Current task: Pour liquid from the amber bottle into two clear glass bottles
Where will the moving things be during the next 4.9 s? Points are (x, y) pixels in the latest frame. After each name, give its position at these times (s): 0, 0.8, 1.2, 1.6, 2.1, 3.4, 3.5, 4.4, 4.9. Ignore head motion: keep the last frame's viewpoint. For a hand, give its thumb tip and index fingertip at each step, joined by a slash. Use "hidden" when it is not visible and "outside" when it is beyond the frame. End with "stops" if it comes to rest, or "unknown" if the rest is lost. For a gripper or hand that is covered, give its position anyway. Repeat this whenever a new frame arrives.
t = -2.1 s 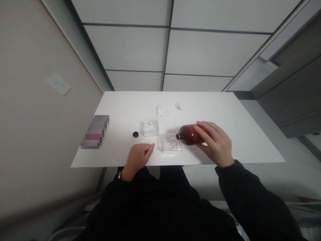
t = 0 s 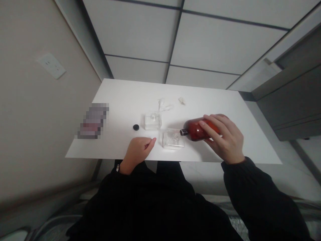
amber bottle: (205, 128) (207, 127) (207, 126) (207, 126) (207, 126) (208, 125) stops
right hand: (202, 132)/(201, 121) (204, 130)/(202, 121) (206, 130)/(203, 121) (206, 129)/(202, 121) (205, 129)/(202, 121) (206, 129)/(201, 121) (206, 129)/(201, 120) (209, 128)/(202, 121) (209, 128)/(202, 121)

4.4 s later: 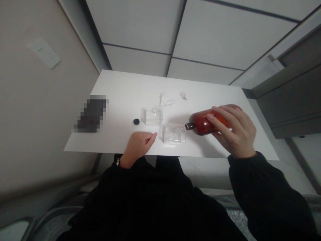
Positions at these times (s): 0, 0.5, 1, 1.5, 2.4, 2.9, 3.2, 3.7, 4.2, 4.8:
right hand: (212, 123)/(207, 115) (212, 123)/(207, 115) (212, 124)/(207, 115) (214, 123)/(205, 116) (212, 123)/(206, 118) (212, 124)/(205, 117) (211, 123)/(204, 117) (212, 121)/(200, 118) (211, 122)/(196, 117) (209, 122)/(194, 118)

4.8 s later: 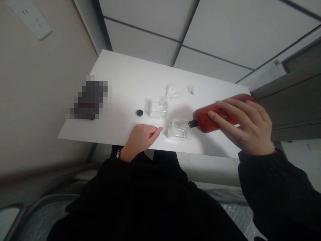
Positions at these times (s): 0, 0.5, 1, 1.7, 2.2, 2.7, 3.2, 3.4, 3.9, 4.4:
amber bottle: (222, 114) (213, 120) (225, 130) (226, 138) (226, 138) (223, 135) (222, 123) (220, 120) stops
clear square glass bottle: (160, 107) (160, 107) (160, 107) (160, 124) stops
left hand: (161, 128)/(147, 138) (160, 128)/(148, 138) (156, 114)/(157, 95) (155, 129)/(161, 114) (157, 134)/(163, 118) (143, 118)/(144, 105) (101, 97)/(81, 81) (95, 94)/(74, 78) (66, 104)/(72, 93) (63, 115)/(76, 110)
right hand: (220, 119)/(206, 113) (207, 126)/(215, 108) (209, 139)/(234, 119) (212, 146)/(234, 125) (211, 145)/(233, 125) (210, 142)/(229, 123) (209, 131)/(229, 113) (207, 127)/(228, 111) stops

